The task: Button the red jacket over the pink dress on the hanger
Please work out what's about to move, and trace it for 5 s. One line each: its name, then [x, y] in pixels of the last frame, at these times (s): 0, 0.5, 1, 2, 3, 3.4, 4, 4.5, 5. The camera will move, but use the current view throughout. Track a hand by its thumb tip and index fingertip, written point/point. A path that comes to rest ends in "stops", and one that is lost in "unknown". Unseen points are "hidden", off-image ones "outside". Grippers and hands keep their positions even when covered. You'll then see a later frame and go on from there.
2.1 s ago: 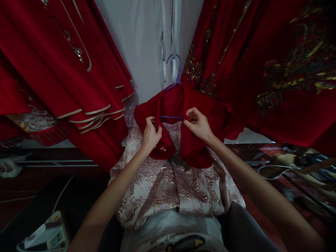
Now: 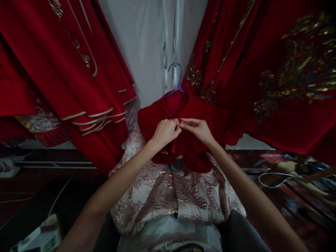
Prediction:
left hand: [180, 127]/[179, 128] [180, 125]/[181, 126] [179, 134]/[183, 128] [160, 134]/[160, 133] [160, 137]/[160, 133] [161, 143]/[158, 139] [170, 160]/[168, 151] [166, 157]/[164, 152] [166, 156]/[165, 153]
right hand: [182, 126]/[181, 119] [179, 142]/[182, 123] [202, 139]/[197, 133] [172, 140]/[169, 136] [164, 134]/[160, 132] [169, 141]/[169, 137] [173, 153]/[170, 147] [169, 154]/[167, 152] [169, 153]/[166, 151]

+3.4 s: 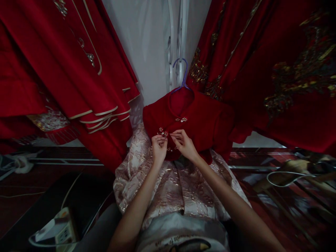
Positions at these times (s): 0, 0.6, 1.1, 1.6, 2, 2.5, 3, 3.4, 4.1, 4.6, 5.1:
left hand: [166, 141]/[163, 138] [175, 158]/[173, 149] [171, 155]/[169, 151] [171, 154]/[170, 151] [171, 154]/[171, 151] [170, 153]/[170, 151] [170, 155]/[170, 151] [170, 154]/[170, 150] [172, 153]/[170, 153] [167, 144]/[167, 144] [166, 132]/[165, 131]
right hand: [174, 139]/[174, 135] [178, 151]/[175, 145] [174, 152]/[172, 150] [174, 151]/[171, 150] [174, 151]/[171, 150] [174, 152]/[171, 152] [182, 144]/[180, 143] [175, 150]/[173, 148] [175, 153]/[173, 150] [178, 152]/[176, 151] [186, 152]/[183, 151]

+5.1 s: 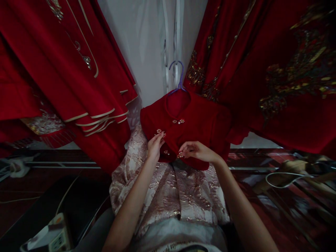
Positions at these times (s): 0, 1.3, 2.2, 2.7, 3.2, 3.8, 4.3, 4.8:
short red jacket with jeweled clasps: [184, 127] [183, 129] [179, 114] [173, 120] [178, 140] [182, 146] stops
pink brocade dress: [174, 183] [174, 183] [174, 183] [174, 183] [174, 183] [178, 175] [176, 177] [178, 180]
left hand: [163, 134]/[163, 133] [179, 120]/[179, 118] [147, 113]/[149, 111] [135, 99]/[138, 104] [144, 126]/[150, 130] [134, 105]/[144, 112] [138, 118]/[140, 124] [166, 134]/[165, 134]
right hand: [183, 154]/[180, 153] [197, 127]/[194, 124] [206, 99]/[209, 108] [214, 95]/[213, 109] [236, 114]/[212, 128] [210, 105]/[208, 100] [218, 106]/[216, 107] [221, 128]/[219, 129]

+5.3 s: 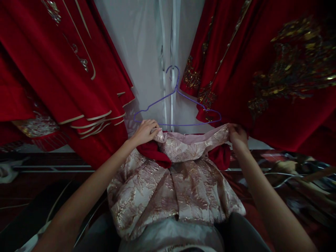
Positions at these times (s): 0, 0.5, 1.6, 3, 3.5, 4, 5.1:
short red jacket with jeweled clasps: [177, 152] [177, 152] [177, 152] [177, 152] [177, 152] [167, 149] [162, 127]
left hand: [161, 130]/[158, 131] [159, 131]/[157, 131] [132, 119]/[132, 121] [140, 121]/[138, 121] [153, 106]/[153, 106] [145, 140]/[142, 140] [161, 108]/[160, 109]

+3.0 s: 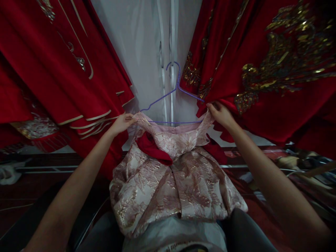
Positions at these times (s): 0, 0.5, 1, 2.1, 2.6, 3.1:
short red jacket with jeweled clasps: [171, 150] [171, 150] [168, 147] [163, 126] [161, 125] [160, 122]
left hand: [140, 120]/[138, 120] [153, 105]/[153, 104] [146, 139]/[143, 139] [162, 106]/[160, 107] [152, 102]/[152, 106] [152, 90]/[153, 96]
right hand: [208, 104]/[207, 107] [208, 104]/[207, 107] [208, 104]/[208, 108] [213, 105]/[208, 107] [228, 126]/[229, 132] [187, 116]/[187, 116]

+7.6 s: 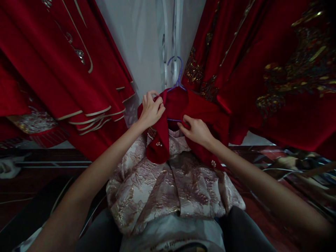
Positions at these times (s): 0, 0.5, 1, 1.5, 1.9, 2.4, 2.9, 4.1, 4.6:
left hand: [165, 106]/[163, 108] [171, 117]/[171, 122] [178, 123]/[175, 123] [175, 121]/[175, 121] [179, 125]/[178, 121] [180, 125]/[179, 122] [180, 124]/[180, 121] [180, 123]/[182, 120] [180, 123]/[183, 120]
right hand: [179, 125]/[182, 127] [181, 135]/[184, 125] [186, 131]/[185, 128] [180, 122]/[181, 119] [182, 123]/[182, 118] [181, 124]/[181, 117] [182, 123]/[182, 118] [183, 124]/[184, 116] [183, 122]/[184, 115]

